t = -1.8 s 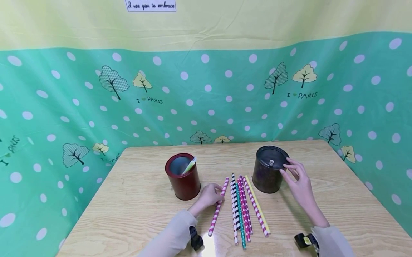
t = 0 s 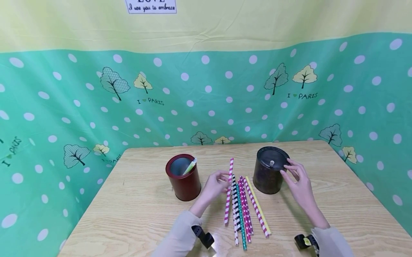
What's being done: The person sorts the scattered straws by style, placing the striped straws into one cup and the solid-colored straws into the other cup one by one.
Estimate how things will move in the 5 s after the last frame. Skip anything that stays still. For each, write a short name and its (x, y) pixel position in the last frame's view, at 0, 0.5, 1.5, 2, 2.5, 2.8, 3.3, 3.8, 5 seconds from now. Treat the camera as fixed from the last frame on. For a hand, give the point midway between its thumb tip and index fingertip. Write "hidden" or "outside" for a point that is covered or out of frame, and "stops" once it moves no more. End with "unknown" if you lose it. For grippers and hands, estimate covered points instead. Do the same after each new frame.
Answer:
pink and white striped straw: (229, 191) (233, 180) (242, 167) (246, 152) (255, 148) (258, 149) (267, 160) stops
left hand: (228, 179) (231, 171) (238, 157) (243, 149) (252, 145) (255, 146) (255, 149) (244, 160) (230, 182)

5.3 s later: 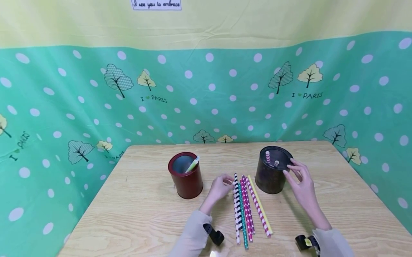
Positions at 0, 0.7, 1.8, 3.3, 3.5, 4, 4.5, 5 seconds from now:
white straw with pink spots: (236, 216) (236, 216) (237, 216) (226, 205) (226, 203) (227, 198) (232, 190) (236, 179)
left hand: (232, 185) (233, 191) (234, 194) (229, 185) (228, 182) (227, 176) (230, 167) (234, 157)

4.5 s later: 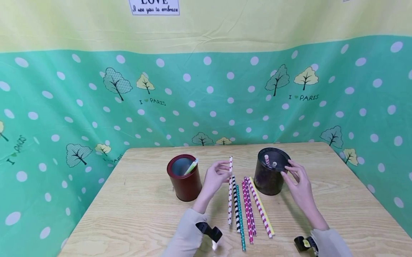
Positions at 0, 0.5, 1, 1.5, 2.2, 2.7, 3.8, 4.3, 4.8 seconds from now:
white straw with pink spots: (230, 191) (234, 179) (239, 169) (245, 160) (249, 151) (253, 151) (265, 161) stops
left hand: (228, 169) (232, 159) (236, 152) (239, 146) (240, 142) (242, 142) (244, 154) (239, 166) (236, 177)

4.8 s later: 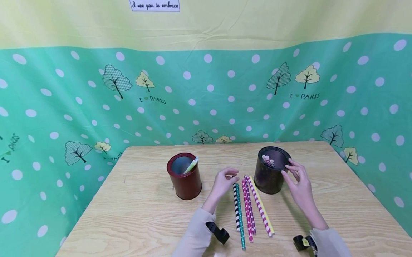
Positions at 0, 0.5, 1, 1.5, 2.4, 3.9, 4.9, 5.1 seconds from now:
black and white striped straw: (236, 203) (236, 203) (236, 203) (236, 203) (236, 203) (230, 202) (230, 193) (231, 191)
left hand: (237, 176) (234, 183) (233, 189) (234, 192) (234, 195) (231, 193) (228, 183) (228, 182)

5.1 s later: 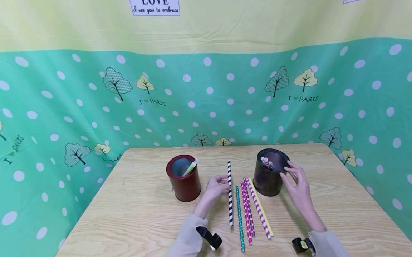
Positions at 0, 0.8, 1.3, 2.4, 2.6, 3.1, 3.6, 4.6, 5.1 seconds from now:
black and white striped straw: (230, 193) (231, 182) (232, 172) (237, 155) (238, 151) (242, 142) (249, 139) (258, 147) (264, 156)
left hand: (227, 184) (227, 173) (228, 167) (233, 153) (234, 149) (239, 138) (246, 135) (255, 143) (250, 150)

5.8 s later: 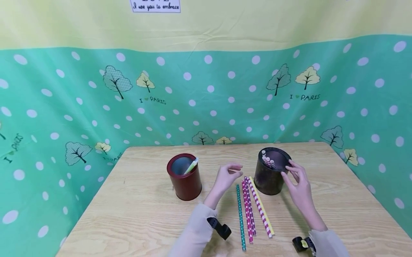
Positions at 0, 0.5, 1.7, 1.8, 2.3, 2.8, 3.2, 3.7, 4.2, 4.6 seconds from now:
teal patterned straw: (241, 217) (241, 217) (241, 217) (241, 217) (242, 217) (237, 216) (237, 216) (236, 213) (236, 210) (236, 207)
left hand: (241, 171) (237, 184) (239, 198) (239, 200) (241, 203) (241, 203) (240, 202) (239, 199) (237, 194) (236, 192)

